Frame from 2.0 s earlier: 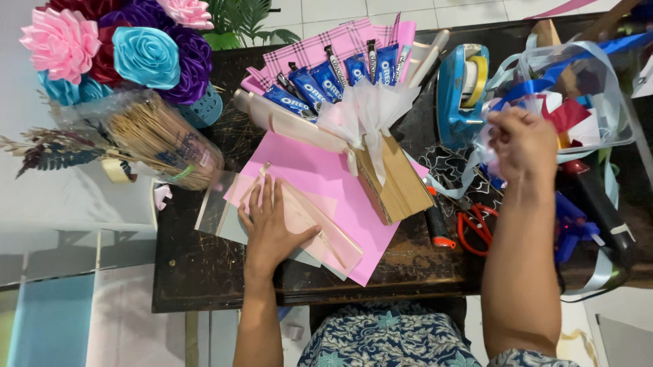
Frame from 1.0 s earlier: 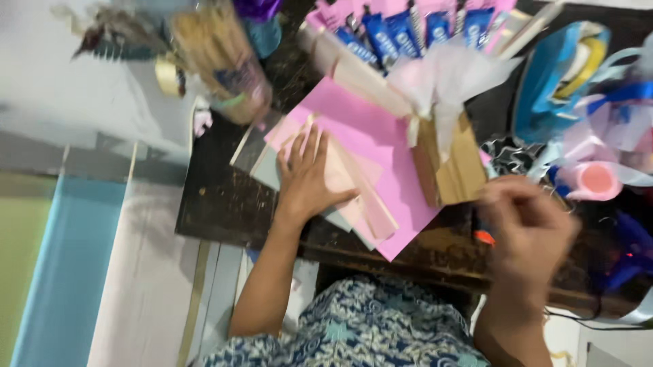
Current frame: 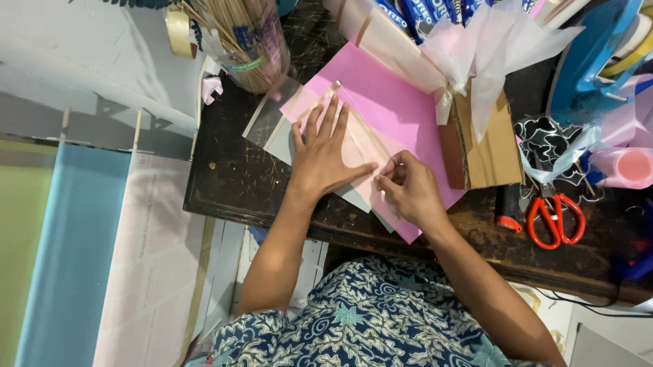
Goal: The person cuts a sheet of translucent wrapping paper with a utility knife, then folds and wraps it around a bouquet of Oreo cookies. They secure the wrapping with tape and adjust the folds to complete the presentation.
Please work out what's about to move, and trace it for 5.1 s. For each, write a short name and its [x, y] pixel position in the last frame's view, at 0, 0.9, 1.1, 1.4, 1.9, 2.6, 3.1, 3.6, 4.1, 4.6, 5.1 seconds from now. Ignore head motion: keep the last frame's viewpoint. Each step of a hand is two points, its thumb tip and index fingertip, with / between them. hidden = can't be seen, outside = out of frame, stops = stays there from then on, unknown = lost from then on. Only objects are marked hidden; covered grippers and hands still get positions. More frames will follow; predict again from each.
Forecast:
folded translucent wrapping sheet with gold trim: [352, 155] [357, 152] [355, 156] [366, 159] [599, 158] [510, 145] [509, 145] [511, 131] [519, 95] [528, 101] [515, 108]
Oreo bouquet with cardboard base: [464, 56] [464, 56] [464, 56] [464, 56] [458, 47] [456, 65] [443, 89] [432, 86] [435, 80] [429, 85] [425, 87]
left hand: [375, 174]/[347, 112] [371, 186]/[345, 114] [371, 188]/[344, 113] [362, 169]/[315, 105] [531, 149]/[519, 127] [449, 158]/[414, 87] [414, 169]/[344, 125] [459, 161]/[458, 131] [464, 155]/[500, 93] [452, 154]/[459, 116] [449, 154]/[445, 128]
right hand: [375, 191]/[383, 181] [386, 205]/[399, 190] [385, 184]/[397, 162] [396, 200]/[400, 192] [578, 206]/[582, 212] [501, 185]/[504, 184] [492, 184]/[496, 185] [473, 171]/[481, 169] [447, 164]/[444, 155] [447, 154]/[465, 146] [443, 169]/[451, 159]

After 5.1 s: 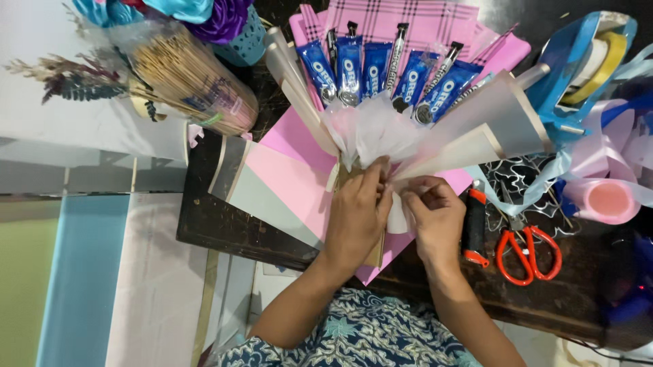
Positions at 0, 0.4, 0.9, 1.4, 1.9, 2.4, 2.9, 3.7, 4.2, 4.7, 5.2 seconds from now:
folded translucent wrapping sheet with gold trim: [464, 143] [495, 162] [570, 213] [579, 217] [565, 207] [580, 227] [572, 233] [600, 252] [557, 234] [553, 245] [532, 240]
left hand: [392, 194]/[386, 168] [413, 209]/[408, 207] [471, 252]/[465, 240] [483, 258]/[472, 244] [488, 275]/[479, 260] [485, 290]/[475, 276] [483, 302]/[473, 290] [480, 306]/[471, 299] [468, 292]/[459, 281] [450, 281]/[443, 270] [434, 275]/[431, 270]
right hand: [406, 200]/[414, 190] [440, 218]/[483, 202] [484, 251]/[497, 246] [483, 256]/[497, 248] [480, 271]/[494, 266] [477, 284]/[486, 273] [477, 296]/[485, 273] [480, 303]/[490, 288] [466, 294]/[473, 272] [454, 280]/[467, 267] [536, 238]/[548, 231]

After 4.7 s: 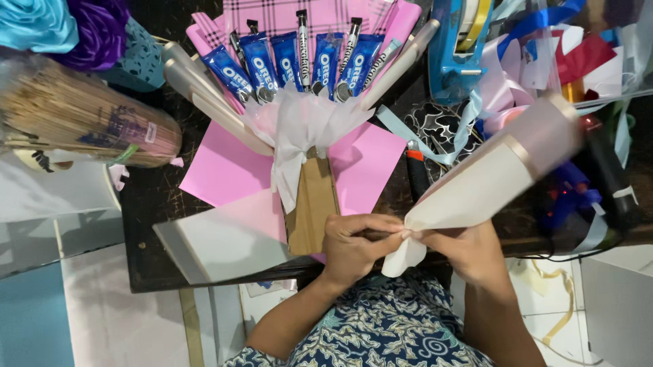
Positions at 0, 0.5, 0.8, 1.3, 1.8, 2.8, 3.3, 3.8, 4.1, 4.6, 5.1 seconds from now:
folded translucent wrapping sheet with gold trim: [485, 178] [465, 180] [439, 166] [386, 120] [382, 112] [411, 112] [435, 122] [436, 109] [401, 114] [412, 118] [419, 125]
left hand: [409, 240]/[400, 233] [394, 239]/[389, 236] [372, 221]/[369, 217] [350, 186]/[341, 177] [344, 182]/[334, 175] [351, 193]/[344, 182] [355, 191]/[354, 178] [353, 174]/[349, 166] [351, 171]/[350, 165] [353, 175]/[345, 151] [357, 183]/[351, 165]
right hand: [414, 239]/[422, 223] [468, 176]/[477, 167] [527, 109]/[520, 105] [475, 64]/[476, 69] [506, 95]/[505, 96] [358, 186]/[404, 174] [376, 184]/[379, 173] [360, 173]/[368, 164] [362, 175]/[366, 159] [361, 184]/[365, 162] [365, 182]/[372, 156]

